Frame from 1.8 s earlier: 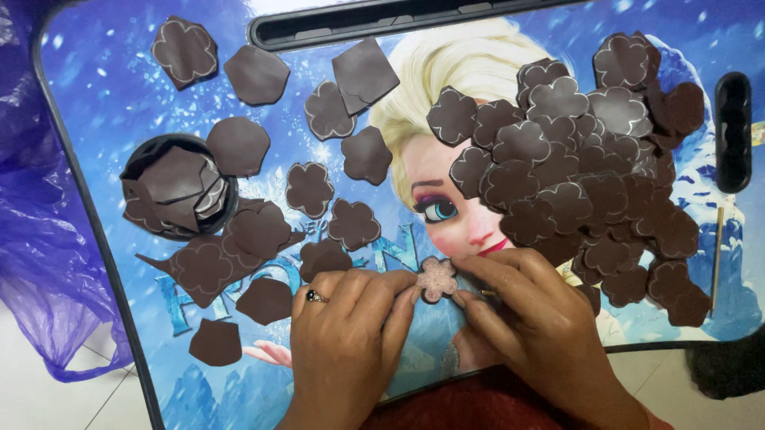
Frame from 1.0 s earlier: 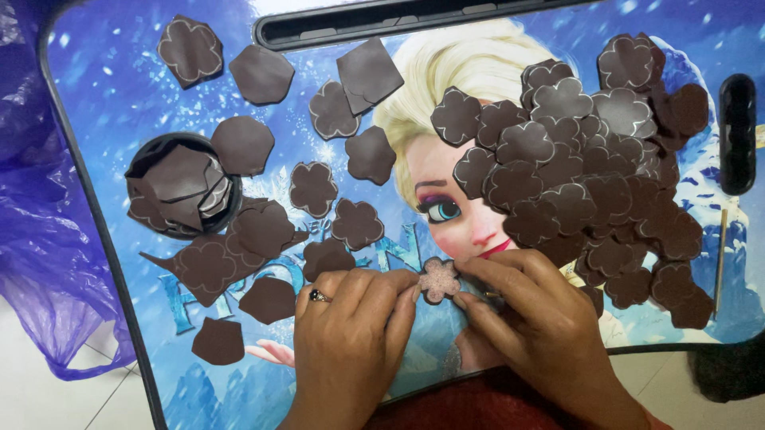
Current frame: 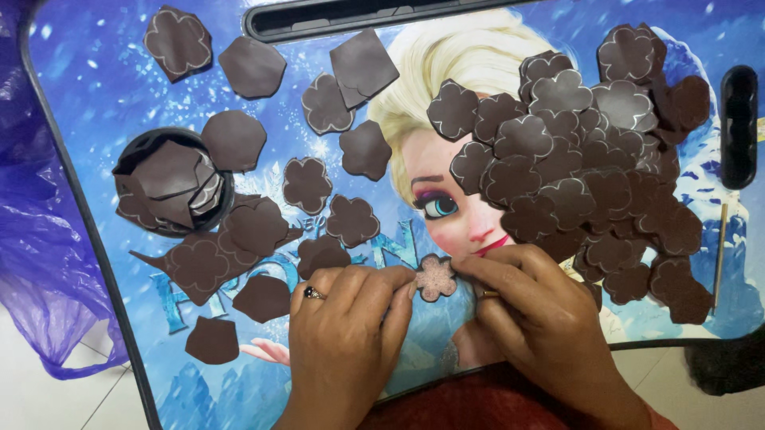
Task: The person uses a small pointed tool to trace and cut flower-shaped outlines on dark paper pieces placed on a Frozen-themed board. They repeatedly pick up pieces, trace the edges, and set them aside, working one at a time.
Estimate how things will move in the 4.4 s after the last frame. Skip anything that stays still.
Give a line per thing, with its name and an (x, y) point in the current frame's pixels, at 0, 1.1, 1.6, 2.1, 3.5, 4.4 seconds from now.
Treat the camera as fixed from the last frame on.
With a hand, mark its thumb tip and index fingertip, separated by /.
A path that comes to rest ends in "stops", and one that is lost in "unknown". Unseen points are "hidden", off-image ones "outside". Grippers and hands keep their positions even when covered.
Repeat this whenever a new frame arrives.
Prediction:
thin yellow tracing tool: (489, 294) (535, 276) (460, 318) (453, 330) (446, 320) (467, 307)
left hand: (409, 288)/(406, 279) (426, 315)/(433, 278) (427, 330)/(428, 301) (424, 331)/(421, 316) (426, 334)/(426, 297) (423, 326)/(426, 276)
right hand: (488, 295)/(466, 263) (561, 309)/(528, 273) (460, 315)/(449, 303) (444, 326)/(439, 313) (437, 315)/(434, 301) (456, 296)/(450, 284)

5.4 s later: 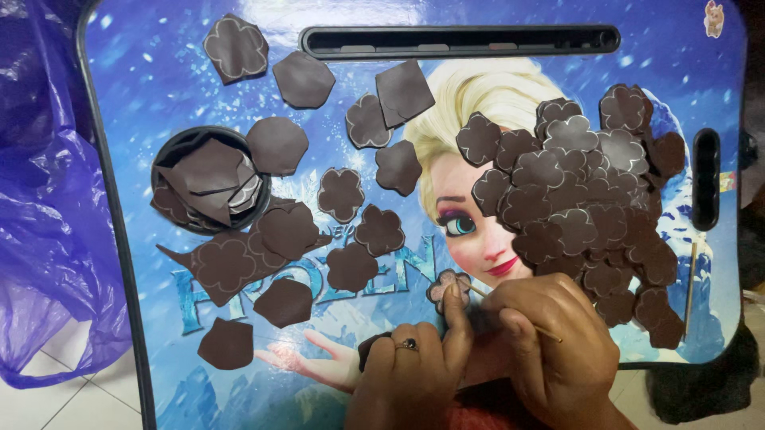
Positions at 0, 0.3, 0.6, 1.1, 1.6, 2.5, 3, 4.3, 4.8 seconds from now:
thin yellow tracing tool: (516, 313) (528, 307) (523, 309) (521, 321) (527, 315) (527, 328) (527, 341) (515, 340) (526, 335)
left hand: (441, 331)/(447, 293) (442, 328)/(449, 295) (443, 334)/(449, 296) (441, 332)/(449, 294) (441, 333)/(449, 298) (464, 303)/(455, 289) (466, 310)/(457, 293) (446, 318)/(455, 290) (436, 328)/(457, 287)
right hand: (509, 304)/(500, 298) (521, 297)/(514, 297) (522, 302)/(514, 299) (518, 315)/(509, 309) (526, 303)/(519, 303) (524, 316)/(517, 316) (522, 333)/(516, 328) (509, 336)/(503, 331) (524, 326)/(517, 325)

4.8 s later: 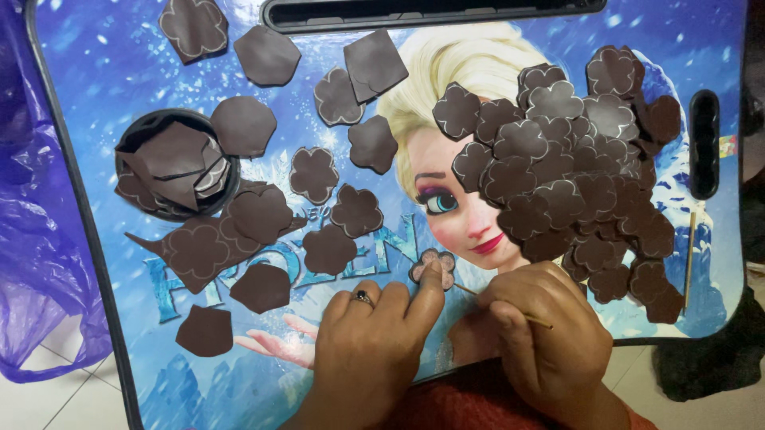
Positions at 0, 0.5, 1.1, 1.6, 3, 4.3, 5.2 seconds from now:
tan flower template: (434, 269) (434, 270) (433, 269) (432, 266) (431, 268) (413, 285) (459, 292)
thin yellow tracing tool: (502, 305) (490, 317) (494, 313) (486, 298) (513, 267) hidden hidden
small dark brown paper piece: (433, 270) (433, 271) (432, 270) (431, 267) (430, 269) (449, 299) (594, 242)
left hand: (413, 303)/(433, 260) (411, 301)/(430, 261) (409, 301)/(432, 260) (422, 299)/(428, 266) (432, 301)/(424, 258) (399, 299)/(411, 269) (438, 301)/(443, 286)
right hand: (499, 295)/(493, 295) (483, 310)/(477, 303) (489, 304)/(485, 299) (479, 295)/(472, 280) (538, 286)/(518, 261) (451, 313)/(459, 289) (574, 261)/(602, 228)

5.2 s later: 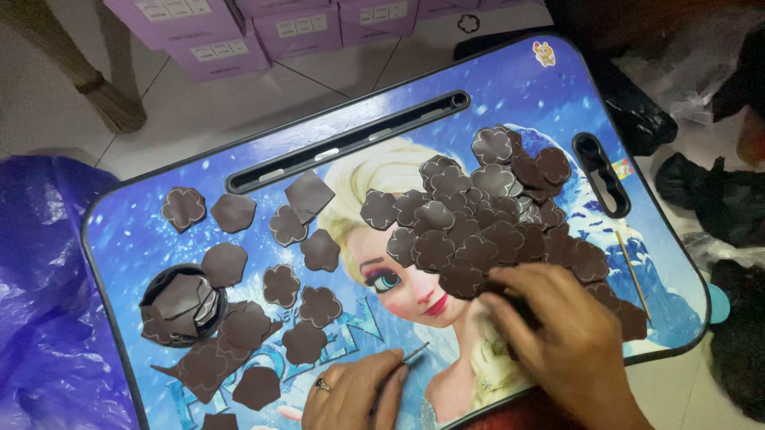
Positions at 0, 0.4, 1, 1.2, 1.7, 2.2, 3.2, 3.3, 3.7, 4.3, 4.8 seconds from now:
tan flower template: (414, 355) (395, 358) (395, 354) (395, 352) (395, 349) (394, 349) (394, 348) (394, 348) (394, 349) (460, 331) (449, 320)
rounded dark brown paper piece: (224, 264) (224, 264) (224, 264) (224, 264) (224, 264) (224, 264) (224, 264) (223, 251) (296, 287) (406, 342) (402, 343)
stack of outlined brown paper flowers: (204, 307) (204, 307) (204, 307) (204, 307) (203, 290) (190, 291) (298, 365) stops
left hand: (400, 367)/(395, 353) (388, 363)/(381, 351) (322, 338)/(300, 320) (309, 351)/(285, 331) (198, 319)/(169, 286) (162, 318)/(146, 296) (222, 276)/(185, 245) (229, 270)/(194, 244) (270, 306)/(266, 302) (407, 364)/(388, 321) (399, 372)/(388, 326)
right hand: (489, 307)/(498, 275) (421, 370)/(407, 342) (406, 363)/(395, 339) (407, 360)/(395, 336) (408, 356)/(394, 333) (406, 357)/(394, 331) (405, 359)/(392, 331) (406, 356)/(393, 329) (406, 359)/(395, 331) (460, 337)/(463, 305) (462, 335)/(451, 295)

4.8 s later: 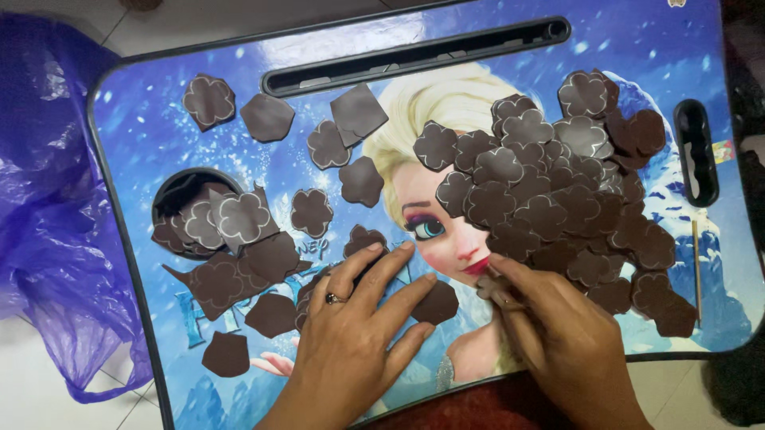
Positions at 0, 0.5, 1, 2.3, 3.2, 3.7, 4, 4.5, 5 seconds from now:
tan flower template: (494, 288) (476, 292) (480, 280) (474, 294) (427, 310) (451, 301) (435, 298) (426, 305) (427, 304)
rounded dark brown paper piece: (434, 302) (430, 326) (443, 331) (429, 298) (422, 303) stops
left hand: (428, 331)/(426, 282) (406, 347)/(418, 338) (432, 338)/(429, 318) (427, 326)/(412, 279) (414, 326)/(405, 288) (408, 326)/(407, 287) (402, 322)/(408, 286) stops
right hand: (502, 306)/(501, 263) (483, 307)/(484, 278) (468, 333)/(466, 314) (484, 310)/(499, 285) (451, 304)/(455, 290) (480, 298)/(482, 294) (456, 292)/(465, 286) (446, 299)/(458, 289) (439, 331)/(444, 285)

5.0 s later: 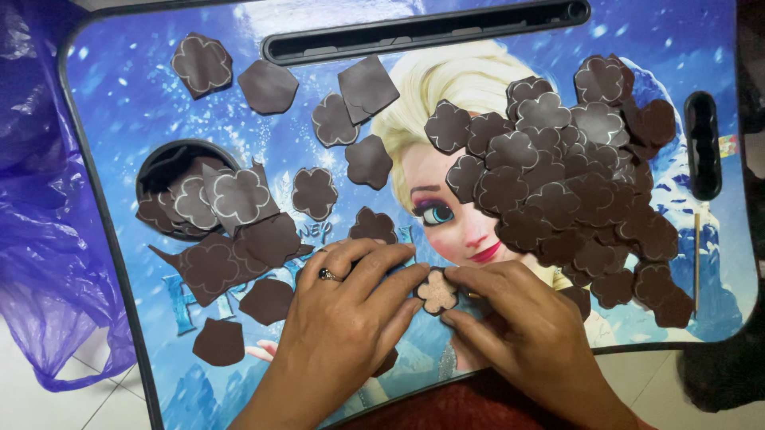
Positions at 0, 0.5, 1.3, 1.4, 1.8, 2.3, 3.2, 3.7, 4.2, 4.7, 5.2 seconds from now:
tan flower template: (438, 291) (440, 289) (437, 287) (440, 292) (495, 276) (485, 280) (445, 288) (441, 288) (440, 286) (442, 286) (450, 286)
rounded dark brown paper piece: (436, 290) (436, 288) (435, 288) (437, 289) (452, 290) (448, 288) (441, 285) (439, 286) (439, 284) (442, 284) (450, 286)
left hand: (414, 306)/(419, 270) (417, 307)/(419, 273) (406, 306)/(417, 268) (410, 306)/(422, 264) (424, 310)/(453, 262) (454, 330)/(435, 263) (438, 314)/(429, 266) (433, 324)/(427, 267) (437, 307)/(429, 265) (435, 298)/(428, 267) (438, 300)/(432, 271)
right hand: (448, 320)/(456, 273) (446, 315)/(460, 273) (439, 314)/(459, 276) (444, 315)/(465, 287) (513, 290)/(523, 274) (501, 288)/(511, 272) (458, 287)/(466, 274) (456, 291)/(461, 276) (455, 292)/(461, 277) (466, 294)/(471, 272) (468, 316)/(482, 268)

